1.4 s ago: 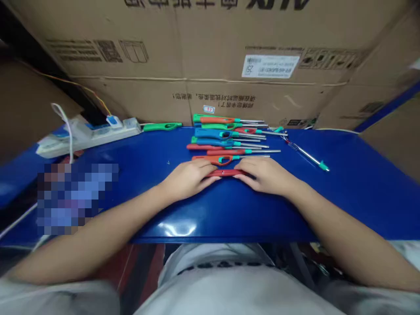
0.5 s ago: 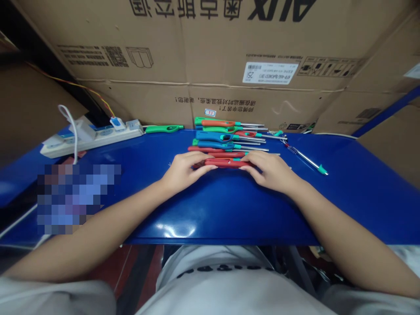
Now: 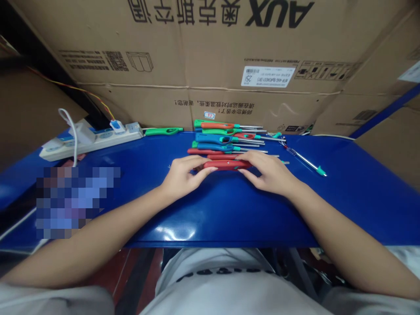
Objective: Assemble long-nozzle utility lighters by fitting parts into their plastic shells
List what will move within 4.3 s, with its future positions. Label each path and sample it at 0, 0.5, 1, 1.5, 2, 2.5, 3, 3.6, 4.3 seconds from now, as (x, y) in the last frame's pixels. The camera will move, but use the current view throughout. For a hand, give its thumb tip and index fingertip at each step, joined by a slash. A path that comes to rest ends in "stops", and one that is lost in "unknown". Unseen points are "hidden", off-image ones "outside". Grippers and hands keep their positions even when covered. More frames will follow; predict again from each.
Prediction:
red long-nozzle lighter: (233, 164) (234, 168) (233, 170) (229, 178) (229, 178) (226, 170) (228, 170) (230, 178) (230, 178)
left hand: (216, 168)/(213, 166) (216, 164)/(218, 168) (216, 176)/(220, 169) (223, 186)/(225, 176) (220, 185)/(224, 179) (216, 177)/(217, 172) (218, 181)/(223, 169) (218, 184)/(225, 170) (220, 187)/(224, 179)
right hand: (241, 170)/(236, 161) (243, 171)/(235, 166) (241, 173)/(236, 168) (232, 180)/(229, 177) (233, 179)/(235, 178) (252, 164)/(252, 163) (242, 172)/(241, 172) (239, 177)/(242, 182) (239, 180)/(239, 181)

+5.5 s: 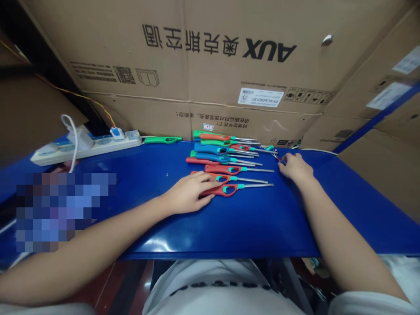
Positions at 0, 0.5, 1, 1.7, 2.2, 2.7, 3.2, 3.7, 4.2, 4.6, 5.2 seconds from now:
small dark-handled screwdriver: (283, 161) (283, 162) (302, 151) (169, 164) (166, 167) (209, 150) (234, 165) (234, 167) (239, 165) (234, 175) (227, 178)
left hand: (212, 196)/(222, 185) (214, 192)/(223, 182) (212, 196)/(218, 182) (215, 202)/(225, 188) (215, 201)/(223, 190) (217, 197)/(221, 184) (220, 185)/(217, 177) (218, 184)/(216, 184) (218, 185)/(216, 186) (219, 195)/(217, 197) (221, 198)/(218, 200)
right hand: (279, 162)/(282, 161) (278, 162)/(281, 161) (287, 149)/(290, 155) (178, 157)/(178, 157) (177, 160)/(178, 159) (226, 135)/(225, 142) (246, 148)/(244, 156) (246, 148)/(243, 157) (251, 150)/(245, 159) (231, 175)/(222, 173) (226, 182)/(220, 162)

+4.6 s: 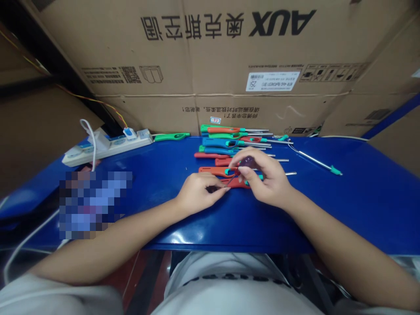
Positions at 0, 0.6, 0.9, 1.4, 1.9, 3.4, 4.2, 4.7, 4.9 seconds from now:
red long-nozzle lighter: (240, 183) (236, 184) (243, 182) (238, 191) stops
small dark-handled screwdriver: (242, 168) (236, 171) (248, 157) (237, 168) (236, 170) (232, 175) (230, 178) (229, 176) (229, 185)
left hand: (229, 189)/(227, 191) (231, 191)/(229, 193) (232, 196)/(231, 177) (231, 204)/(234, 192) (233, 205)/(229, 195) (233, 205)/(227, 198) (232, 205)/(231, 196) (232, 205)/(228, 197) (232, 205)/(234, 193)
right hand: (240, 168)/(230, 166) (235, 176)/(227, 155) (242, 165)/(248, 138) (234, 171)/(232, 151) (233, 174)/(229, 154) (235, 172)/(221, 155) (232, 175)/(215, 162) (231, 174)/(217, 162) (228, 181)/(224, 176)

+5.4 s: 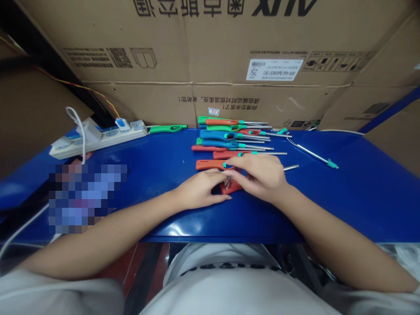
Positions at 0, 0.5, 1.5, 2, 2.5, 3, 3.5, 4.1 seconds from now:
right hand: (228, 172)/(223, 164) (231, 168)/(218, 161) (234, 168)/(216, 161) (233, 166)/(215, 158) (234, 165)/(217, 158) (234, 170)/(217, 164) (231, 173)/(216, 169) (227, 171)/(217, 163)

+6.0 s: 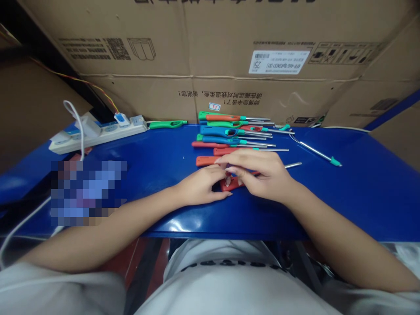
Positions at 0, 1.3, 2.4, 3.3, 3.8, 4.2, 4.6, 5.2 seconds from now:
red long-nozzle lighter: (239, 182) (239, 182) (235, 184) (229, 152) (239, 111) (236, 114) (235, 118) (235, 118)
orange long-nozzle lighter: (212, 161) (212, 161) (212, 161) (212, 161) (231, 161) (236, 154) (240, 105) (236, 107)
small dark-handled screwdriver: (228, 171) (227, 173) (220, 176) (268, 129) (250, 150) (258, 145) (265, 109) (260, 108)
left hand: (230, 194)/(228, 187) (231, 195)/(228, 188) (231, 194)/(233, 184) (208, 160)/(211, 163) (211, 117)/(206, 119) (211, 115)/(206, 113) (211, 116)/(205, 109) (172, 125)/(176, 117)
right hand: (233, 169)/(215, 166) (229, 169)/(223, 169) (224, 174)/(216, 171) (265, 128)/(263, 135) (247, 160)/(247, 155) (254, 151)/(254, 152) (261, 112)/(260, 113) (257, 110)/(255, 112)

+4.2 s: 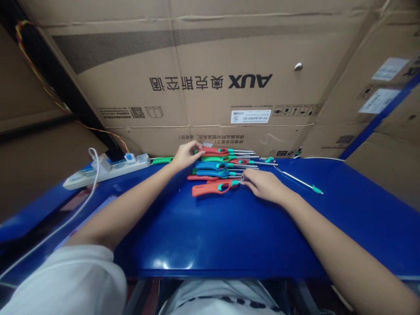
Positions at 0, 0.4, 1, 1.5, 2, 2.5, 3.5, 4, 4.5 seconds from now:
orange long-nozzle lighter: (224, 186) (226, 146) (224, 147) (226, 151) stops
small dark-handled screwdriver: (243, 177) (247, 147) (244, 146) (278, 167) (282, 169) (284, 179) stops
green plastic lighter shell: (162, 160) (162, 160) (169, 159) (167, 159) (171, 150) (219, 204) (218, 202) (218, 202) (217, 191)
left hand: (204, 152)/(201, 151) (205, 153)/(200, 147) (173, 161)/(177, 154) (161, 164)/(167, 159) (166, 158)/(165, 158) (219, 208)/(222, 196) (217, 208)/(219, 200) (218, 209)/(220, 196) (213, 204)/(217, 181)
right hand: (243, 182)/(243, 183) (246, 149)/(246, 149) (243, 146)/(243, 148) (276, 173)/(275, 169) (282, 175)/(280, 170) (226, 202)/(229, 198) (231, 211)/(234, 197) (232, 210)/(237, 199) (239, 195)/(240, 182)

